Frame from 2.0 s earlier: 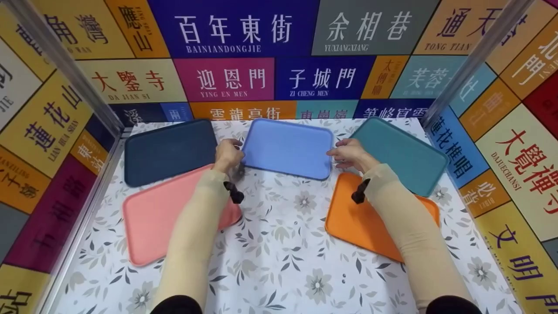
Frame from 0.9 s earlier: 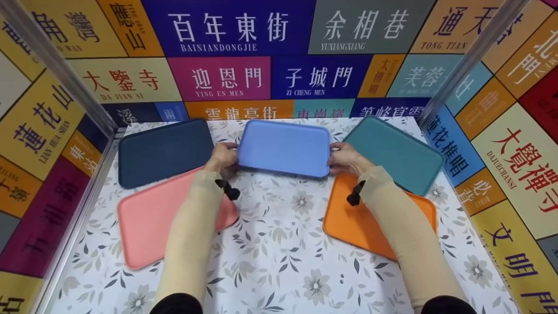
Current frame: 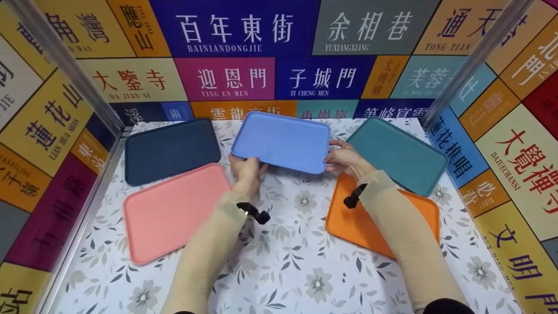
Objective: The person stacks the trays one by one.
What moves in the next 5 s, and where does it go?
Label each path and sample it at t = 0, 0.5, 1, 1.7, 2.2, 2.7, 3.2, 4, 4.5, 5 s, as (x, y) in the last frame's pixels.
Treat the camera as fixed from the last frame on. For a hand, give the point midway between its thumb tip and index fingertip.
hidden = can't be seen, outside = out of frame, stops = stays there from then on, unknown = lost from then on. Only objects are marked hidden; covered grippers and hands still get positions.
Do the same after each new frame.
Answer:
light blue tray: (282, 142) (279, 139) (275, 138) (284, 150) (287, 160) stops
right hand: (331, 149) (327, 151) (324, 152) (328, 143) (322, 149) (323, 151) (316, 154) (318, 156) (320, 154) (308, 155)

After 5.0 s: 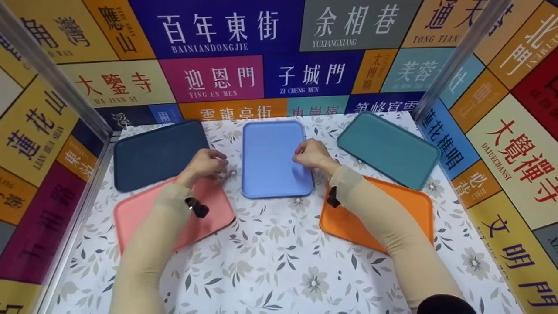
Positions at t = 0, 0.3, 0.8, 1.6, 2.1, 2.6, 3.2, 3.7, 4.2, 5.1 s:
pink tray: (175, 215) (175, 215) (175, 215) (175, 215) (175, 215) (174, 217) (174, 212) (183, 196) (198, 182) (221, 153)
left hand: (233, 158) (216, 164) (188, 178) (142, 199) (126, 211) unknown
right hand: (300, 154) (285, 156) (262, 165) (235, 179) (226, 184) (227, 188) (231, 184) (241, 168) (254, 159) (277, 139)

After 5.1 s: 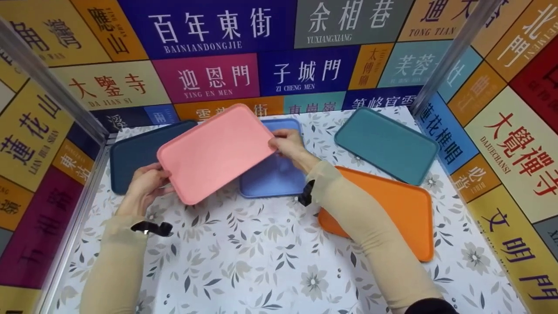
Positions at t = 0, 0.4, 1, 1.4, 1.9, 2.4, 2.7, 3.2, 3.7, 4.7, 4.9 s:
pink tray: (217, 154) (221, 145) (226, 144) (230, 144) (232, 146) (236, 151) (246, 151) (261, 147) (273, 151) stops
left hand: (179, 165) (190, 165) (197, 165) (203, 165) (198, 158) (210, 146) (218, 146) (233, 144) (247, 150) stops
right hand: (274, 138) (275, 137) (263, 147) (269, 145) (272, 143) (278, 142) (287, 138) (298, 134) (308, 139) (307, 143) (307, 143)

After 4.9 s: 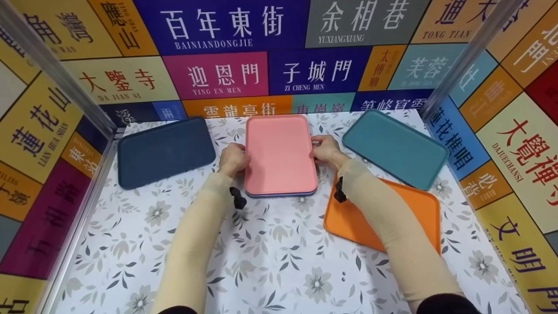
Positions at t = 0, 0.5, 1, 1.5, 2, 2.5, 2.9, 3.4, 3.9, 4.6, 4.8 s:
orange tray: (378, 215) (378, 215) (378, 215) (378, 215) (378, 215) (378, 215) (378, 215) (382, 217) (385, 213) (380, 203) (375, 196)
left hand: (252, 151) (252, 155) (259, 151) (287, 150) (316, 159) (340, 171) (343, 181) (341, 189) (342, 187) (335, 174) (330, 168)
right hand: (314, 144) (317, 146) (326, 151) (347, 156) (380, 165) (421, 183) (438, 194) (438, 209) (443, 208) (441, 197) (434, 190)

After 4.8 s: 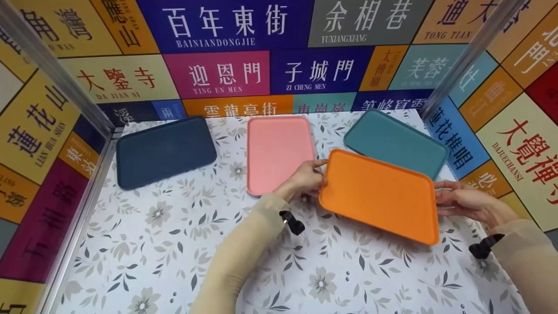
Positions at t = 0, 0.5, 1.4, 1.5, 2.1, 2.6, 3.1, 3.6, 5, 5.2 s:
orange tray: (379, 195) (360, 172) (326, 154) (323, 151) (312, 143) (313, 134) (314, 135) (316, 135) (296, 144) (290, 146)
left hand: (333, 168) (313, 150) (279, 146) (276, 146) (272, 144) (274, 143) (278, 146) (280, 148) (268, 135) (262, 138)
right hand: (436, 189) (413, 167) (377, 141) (373, 140) (368, 139) (356, 140) (348, 142) (353, 140) (335, 134) (330, 138)

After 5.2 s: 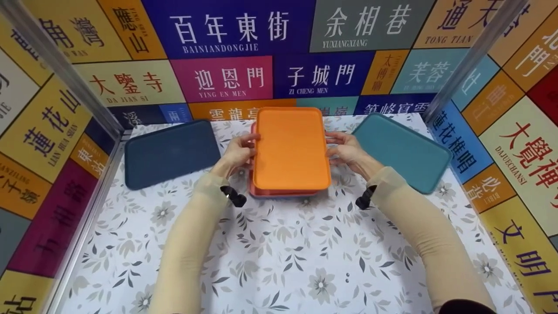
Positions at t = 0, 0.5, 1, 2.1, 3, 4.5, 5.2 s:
orange tray: (291, 148) (285, 155) stops
left hand: (264, 140) (260, 149) (257, 152) (255, 151) (200, 143) (132, 166) (131, 169)
right hand: (331, 141) (323, 148) (319, 148) (319, 146) (269, 138) (219, 148) (219, 153)

